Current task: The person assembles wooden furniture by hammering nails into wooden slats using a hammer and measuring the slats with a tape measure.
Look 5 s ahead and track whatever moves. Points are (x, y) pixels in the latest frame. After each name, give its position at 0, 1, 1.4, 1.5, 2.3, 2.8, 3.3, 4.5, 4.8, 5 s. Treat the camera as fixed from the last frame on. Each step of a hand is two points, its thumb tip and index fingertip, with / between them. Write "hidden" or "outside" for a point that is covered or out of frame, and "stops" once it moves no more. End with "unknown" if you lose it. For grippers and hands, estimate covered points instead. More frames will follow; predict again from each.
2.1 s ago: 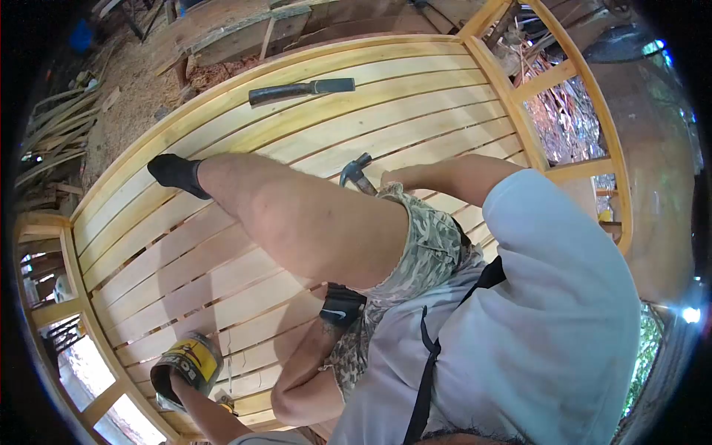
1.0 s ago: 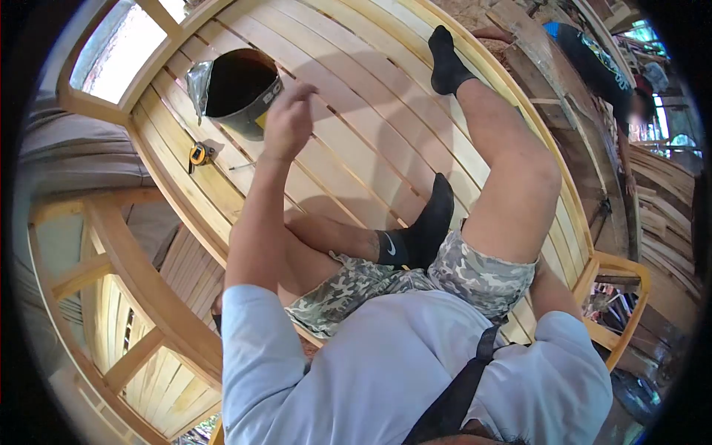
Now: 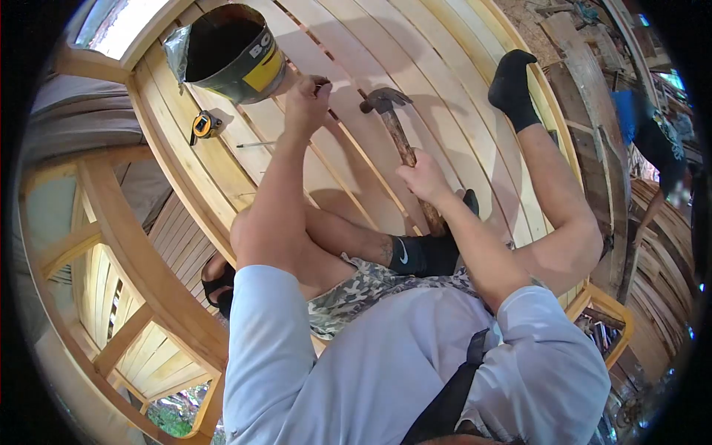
claw hammer with wooden handle: (403, 147) (396, 134) (392, 130) (392, 132) (391, 142) (415, 149) (415, 143) (424, 154) stops
green and yellow paint can: (230, 53) (230, 53) (230, 53) (230, 53) (230, 53) (230, 70) (228, 82) (242, 50) stops
steel nail: (323, 88) (343, 98) (344, 97) (345, 96) (347, 103) stops
steel nail: hidden hidden hidden hidden hidden hidden hidden (380, 154) (393, 157) (408, 163)
left hand: (331, 87)/(329, 84) (341, 99)/(346, 96) (342, 99)/(347, 96) (342, 99)/(347, 96) (295, 39)/(294, 30) (246, 67)/(244, 59) (233, 87)/(232, 78) (377, 145)/(363, 150) (305, 133)/(296, 124) (253, 143)/(253, 139)
right hand: (401, 167)/(406, 167) (400, 163)/(410, 169) (400, 161)/(408, 168) (399, 160)/(408, 168) (400, 165)/(405, 169) (407, 172)/(416, 174) (407, 171)/(415, 179) (392, 157)/(389, 146) (397, 164)/(386, 165) (419, 167)/(405, 167)

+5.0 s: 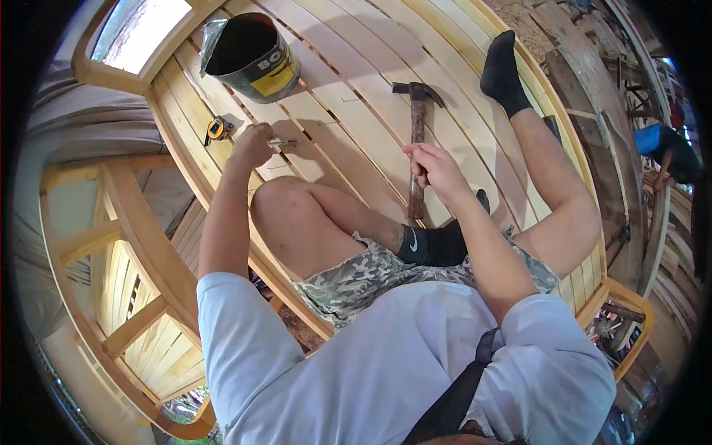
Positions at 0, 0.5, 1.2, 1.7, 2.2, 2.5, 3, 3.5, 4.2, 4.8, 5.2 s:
claw hammer with wooden handle: (418, 136) (418, 136) (418, 136) (418, 136) (417, 137) (422, 135) (414, 101) (414, 97) (392, 101) (433, 133) (429, 124)
thin clear pen: (278, 144) (206, 31) hidden hidden hidden hidden hidden hidden hidden hidden hidden
steel nail: (406, 148) (426, 148) (418, 136) (419, 137) (358, 76) (364, 81) (368, 83) (370, 85) (328, 74) (384, 63) (386, 69)
left hand: (266, 139)/(266, 137) (212, 39)/(203, 42) (398, 116)/(401, 117) (432, 143)/(424, 135) (363, 72)/(362, 69) (366, 78)/(367, 74) (367, 79)/(367, 75) (368, 82)/(368, 79) (322, 69)/(324, 68) (387, 59)/(385, 56) (389, 64)/(389, 59)
right hand: (416, 151)/(404, 152) (438, 142)/(427, 140) (432, 151)/(426, 136) (436, 138)/(431, 132) (411, 172)/(425, 160) (410, 169)/(410, 167) (415, 135)/(420, 139) (417, 137)/(421, 149) (402, 131)/(412, 142) (429, 164)/(437, 168) (426, 152)/(432, 161)

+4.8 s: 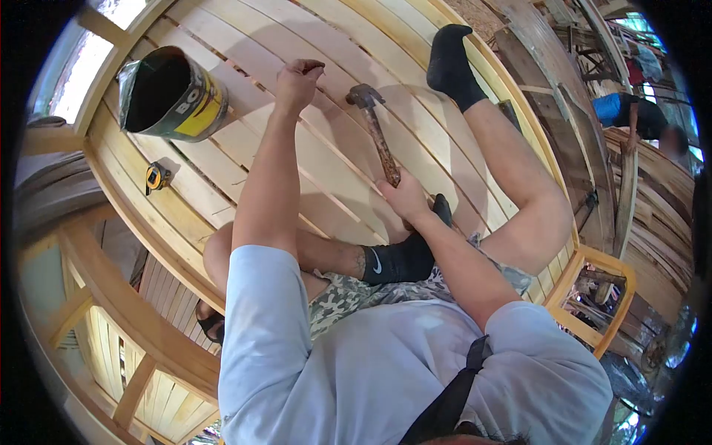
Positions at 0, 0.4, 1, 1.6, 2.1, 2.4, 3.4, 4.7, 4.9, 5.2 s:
claw hammer with wooden handle: (380, 145) (375, 137) (364, 103) (373, 93) (365, 107) (367, 115) (364, 87) (398, 88) (415, 70) (416, 69)
green and yellow paint can: (174, 95) (174, 95) (174, 95) (174, 95) (174, 95) (174, 95) (174, 95) (174, 95) (174, 95) (165, 119)
left hand: (320, 68)/(318, 64) (323, 73)/(323, 67) (321, 74)/(324, 70) (312, 73)/(310, 64) (194, 116)/(193, 107) (172, 266)/(165, 264) (278, 347)/(285, 346) (176, 213)/(169, 206) (165, 84)/(157, 85) (150, 97)/(143, 100)
right hand: (380, 179)/(390, 179) (376, 168)/(383, 175) (375, 131)/(385, 144) (379, 130)/(383, 144) (381, 131)/(389, 136) (384, 137)/(400, 138) (358, 107)/(377, 110) (394, 109)/(407, 101) (410, 95)/(425, 89) (418, 98)/(431, 90)

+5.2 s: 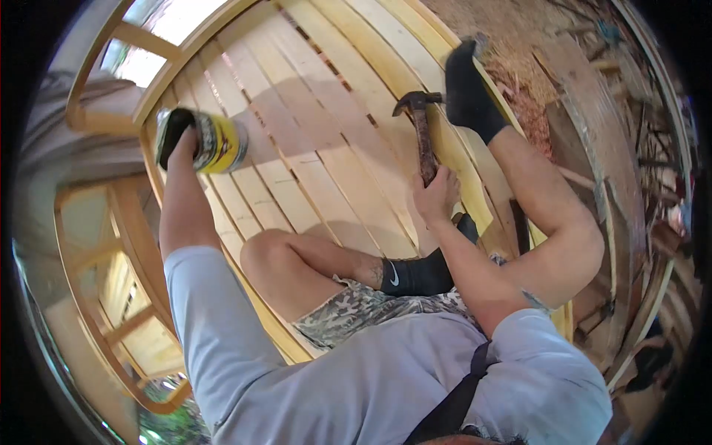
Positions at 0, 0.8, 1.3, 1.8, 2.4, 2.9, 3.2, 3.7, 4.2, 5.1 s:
claw hammer with wooden handle: (424, 147) (423, 143) (424, 147) (424, 148) (422, 151) (422, 151) (422, 151) (422, 151) (422, 151) (412, 136)
green and yellow paint can: (205, 141) (221, 154) (214, 161) (220, 136) stops
small bunch of nails: hidden hidden hidden (198, 135) (225, 153) (352, 188) (347, 185) (360, 192) hidden hidden
steel nail: hidden hidden hidden hidden hidden hidden (373, 182) (389, 174) (396, 170) (348, 122)
left hand: (192, 123)/(188, 120) (235, 149)/(236, 141) (223, 150)/(219, 145) (194, 135)/(195, 136) (234, 153)/(234, 144) (347, 175)/(352, 173) (339, 173)/(341, 175) (355, 174)/(359, 190) (391, 168)/(386, 165) (347, 121)/(347, 117)
right hand: (420, 177)/(439, 170) (419, 175)/(438, 168) (419, 179)/(438, 168) (421, 178)/(436, 168) (386, 176)/(389, 170) (365, 189)/(368, 187) (380, 188)/(378, 185) (400, 178)/(396, 182) (404, 170)/(400, 179) (411, 170)/(408, 167)

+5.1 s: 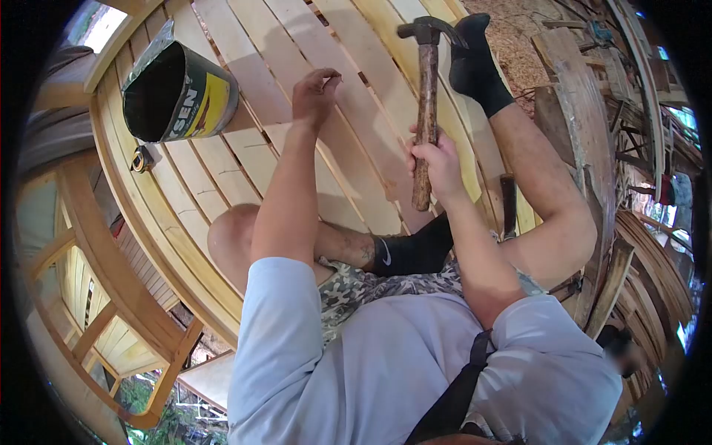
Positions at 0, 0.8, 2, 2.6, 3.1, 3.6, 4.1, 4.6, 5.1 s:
claw hammer with wooden handle: (427, 102) (388, 123) (393, 121) (421, 145) (444, 139) (453, 115) (434, 104) (432, 103) (424, 97)
small bunch of nails: hidden hidden (302, 93) (356, 140) hidden hidden hidden hidden hidden
steel nail: hidden hidden hidden (381, 155) (419, 156) (376, 58) (377, 62) (377, 64) hidden
left hand: (337, 79)/(337, 75) (340, 81)/(340, 78) (297, 84)/(299, 79) (345, 123)/(350, 118) (421, 159)/(417, 147) (380, 56)/(379, 53) (379, 62)/(378, 58) (376, 65)/(377, 59) (317, 57)/(326, 63)
right hand: (418, 141)/(413, 137) (396, 152)/(408, 157) (399, 159)/(407, 155) (390, 160)/(393, 162) (426, 154)/(427, 156) (435, 151)/(437, 150) (427, 127)/(428, 138) (429, 124)/(427, 139) (425, 115)/(424, 128)

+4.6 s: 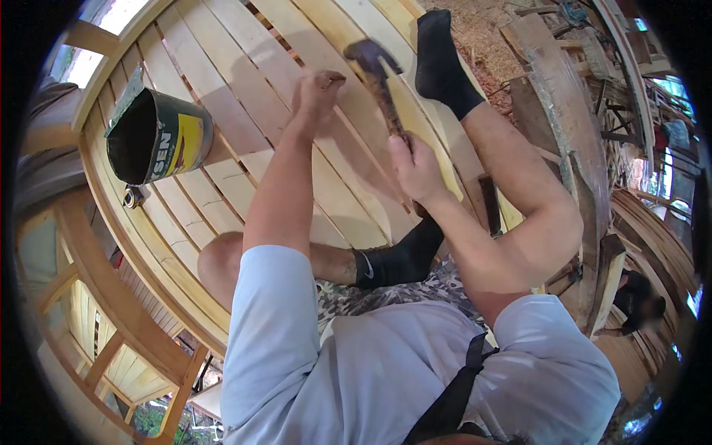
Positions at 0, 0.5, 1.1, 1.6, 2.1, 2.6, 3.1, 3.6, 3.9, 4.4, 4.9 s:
claw hammer with wooden handle: (390, 116) (383, 110) (411, 149) (412, 148) (428, 141) (430, 137) (423, 137) (424, 123) (420, 98) (408, 100) (411, 99)
steel nail: hidden hidden hidden (386, 153) (404, 145) (378, 85) (370, 60) (372, 62) (374, 63) (372, 64) hidden
left hand: (339, 83)/(339, 76) (278, 85)/(287, 90) (355, 131)/(363, 119) (367, 139)/(378, 127) (395, 136)/(383, 138) (383, 83)/(374, 81) (370, 58)/(370, 55) (372, 60)/(371, 57) (373, 61)/(373, 60) (369, 65)/(369, 61) (321, 85)/(324, 81)
right hand: (391, 137)/(394, 151) (386, 129)/(389, 141) (384, 161)/(385, 173) (387, 159)/(387, 166) (405, 150)/(406, 158) (415, 140)/(415, 139) (404, 151)/(409, 152) (412, 133)/(409, 150) (417, 119)/(414, 132) (410, 116)/(416, 124) (408, 115)/(415, 123)

